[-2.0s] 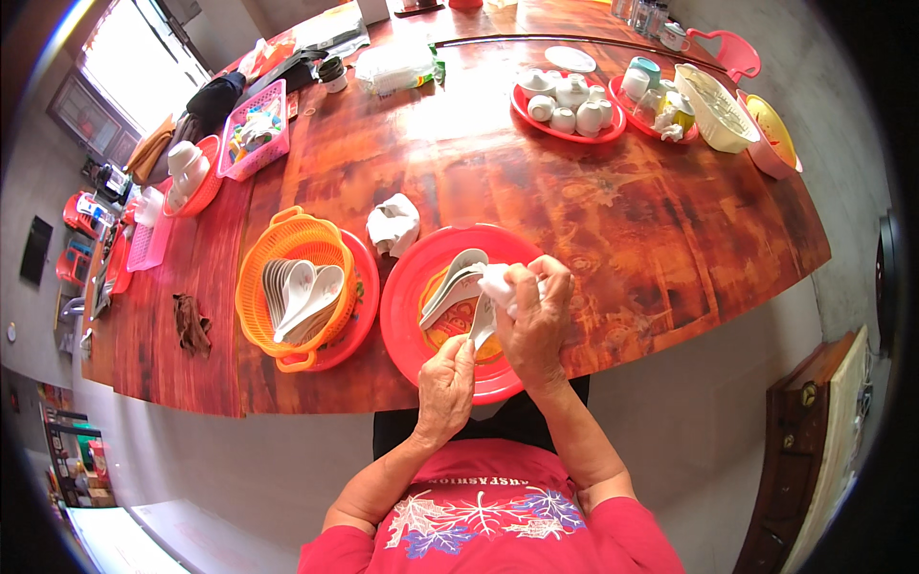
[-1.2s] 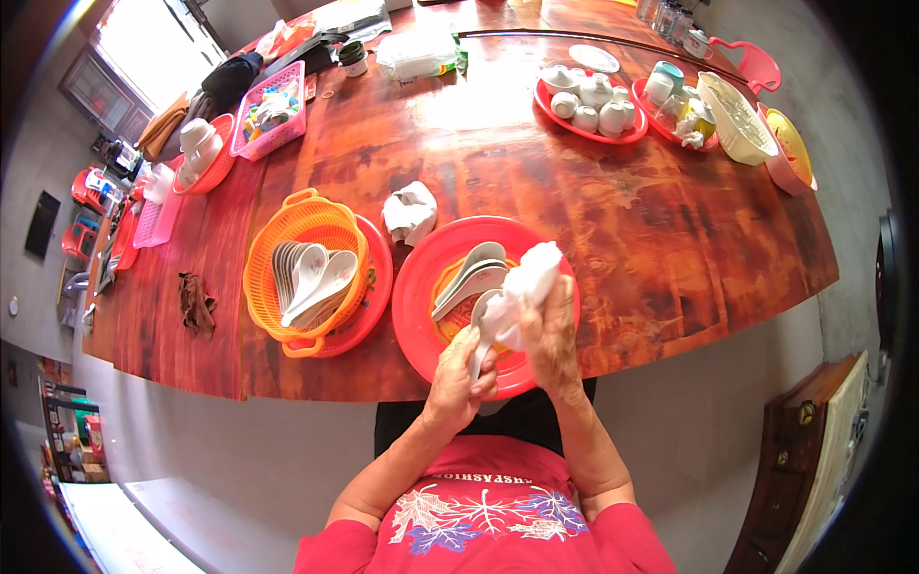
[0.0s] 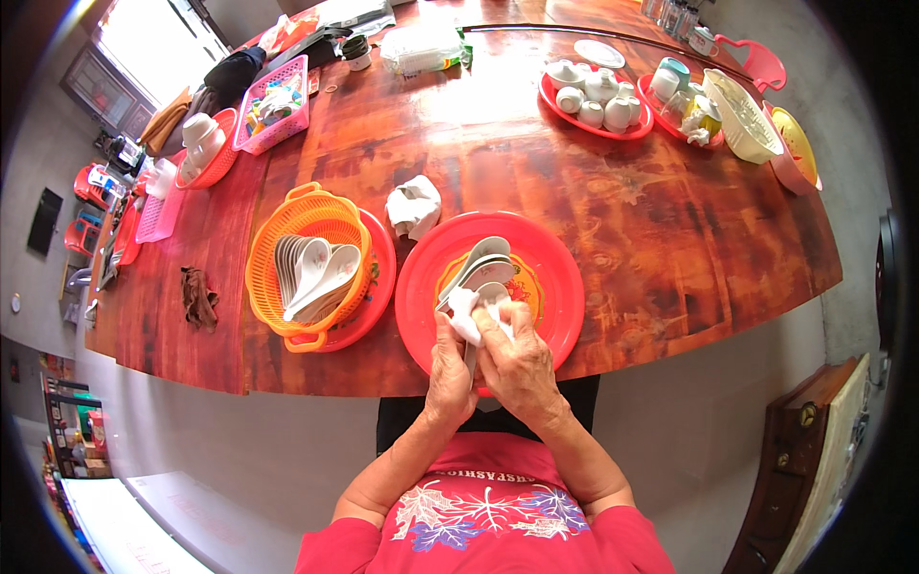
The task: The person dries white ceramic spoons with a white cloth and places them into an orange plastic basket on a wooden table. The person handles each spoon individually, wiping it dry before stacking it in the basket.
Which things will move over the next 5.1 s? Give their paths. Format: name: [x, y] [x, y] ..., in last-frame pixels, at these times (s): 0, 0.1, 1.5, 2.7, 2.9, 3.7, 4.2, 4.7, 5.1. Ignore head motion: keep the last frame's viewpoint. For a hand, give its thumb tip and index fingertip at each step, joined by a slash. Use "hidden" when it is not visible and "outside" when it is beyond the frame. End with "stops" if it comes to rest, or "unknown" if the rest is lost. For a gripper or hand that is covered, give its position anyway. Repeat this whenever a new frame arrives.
white ceramic spoon: [485, 304] [477, 312] [490, 328] [468, 307] [450, 293] [462, 379] [463, 316] [460, 291] [443, 314]
white wiping cloth: [467, 314] [479, 349] [517, 307] [514, 313] [471, 317] [476, 305] [512, 326] [459, 328] [463, 386]
left hand: [439, 316]/[474, 303] [442, 315]/[480, 314] [497, 345]/[500, 314] [466, 315]/[472, 299] [463, 316]/[473, 297] [441, 316]/[474, 313] [437, 305]/[462, 296] [428, 307]/[470, 294] [416, 305]/[462, 307]
right hand: [484, 344]/[478, 313] [495, 356]/[490, 335] [514, 312]/[529, 287] [508, 335]/[505, 318] [473, 351]/[475, 319] [470, 340]/[475, 300] [508, 335]/[508, 311] [463, 352]/[464, 314] [484, 392]/[469, 361]

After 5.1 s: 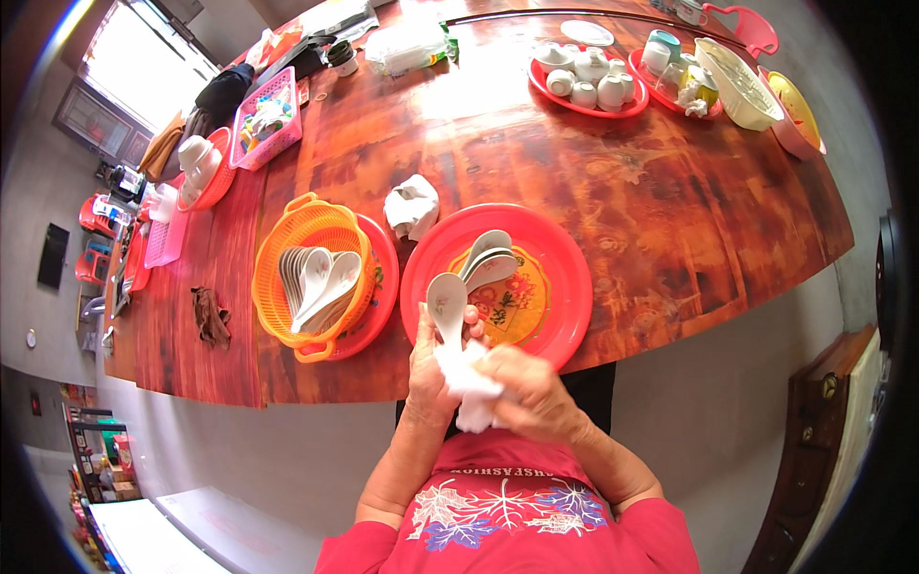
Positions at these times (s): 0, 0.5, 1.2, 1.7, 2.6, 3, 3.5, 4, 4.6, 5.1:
white ceramic spoon: [448, 313] [473, 369] [448, 311] [449, 321] [456, 326] [452, 326] [444, 326] [465, 343] [457, 345] [481, 319]
white wiping cloth: [471, 385] [472, 309] [488, 351] [481, 333] [495, 367] [516, 385] [483, 313] [498, 320] [520, 369] [505, 343]
left hand: [420, 306]/[466, 304] [442, 312]/[475, 293] [443, 309]/[445, 294] [453, 314]/[459, 315] [464, 322]/[472, 319] [434, 307]/[442, 308] [431, 313]/[435, 314] [448, 324]/[454, 327] [447, 323]/[453, 318] [462, 324]/[466, 311]
right hand: [493, 389]/[475, 360] [478, 346]/[470, 318] [480, 360]/[475, 337] [483, 354]/[481, 329] [474, 340]/[472, 356] [504, 365]/[501, 379] [495, 336]/[493, 312] [506, 332]/[499, 326] [516, 376]/[511, 374] [495, 335]/[490, 329]

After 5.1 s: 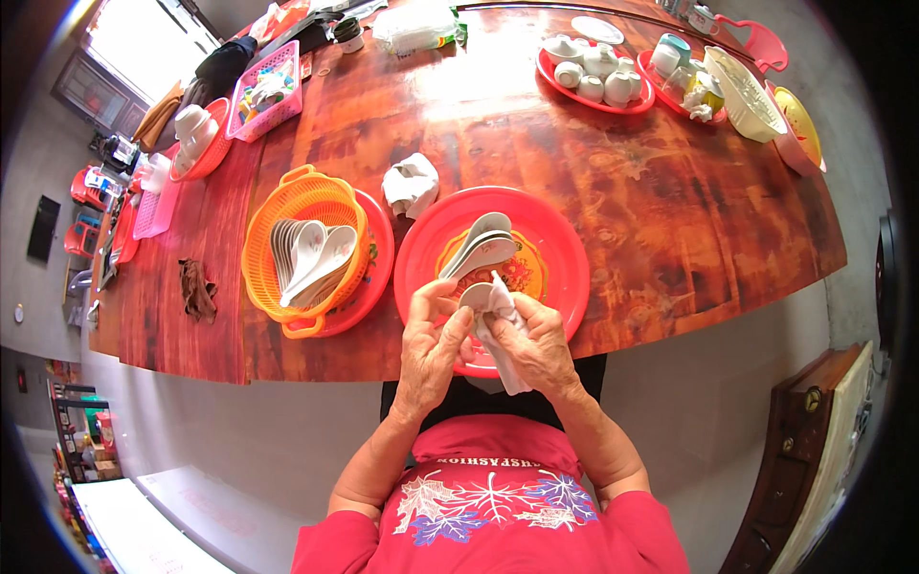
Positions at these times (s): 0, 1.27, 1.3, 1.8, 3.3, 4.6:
white ceramic spoon: [478, 301] [494, 322] [495, 321] [488, 343] [499, 302] [480, 297]
white wiping cloth: [501, 327] [524, 303] [525, 300] [508, 294] [540, 269] [538, 279]
left hand: [460, 305]/[464, 292] [481, 346]/[472, 376] [481, 344]/[471, 375] [488, 353]/[474, 368] [478, 329]/[475, 360] [469, 326]/[473, 355]
right hand: [491, 319]/[487, 312] [507, 301]/[508, 298] [509, 298]/[510, 296] [498, 335]/[490, 318] [537, 264]/[554, 244] [541, 266]/[547, 255]

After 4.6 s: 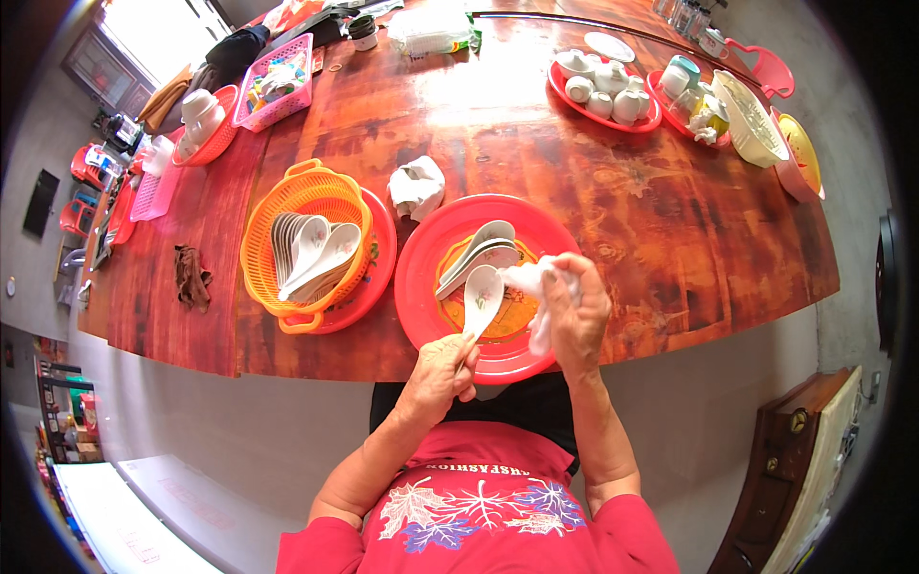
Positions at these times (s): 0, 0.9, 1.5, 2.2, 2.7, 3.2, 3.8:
white ceramic spoon: [481, 304] [491, 309] [494, 321] [486, 310] [479, 317] [478, 321] [491, 309]
white wiping cloth: [540, 290] [517, 297] [503, 279] [515, 308] [485, 321] [497, 338] [489, 325]
left hand: [468, 332]/[470, 361] [479, 349]/[483, 346] [475, 361]/[482, 353] [458, 346]/[482, 352] [464, 354]/[481, 347] stops
right hand: [543, 277]/[549, 266] [519, 271]/[506, 267] [506, 272]/[505, 262] [518, 292]/[525, 273] [481, 328]/[484, 303] [508, 290]/[493, 276] [503, 335]/[504, 310]

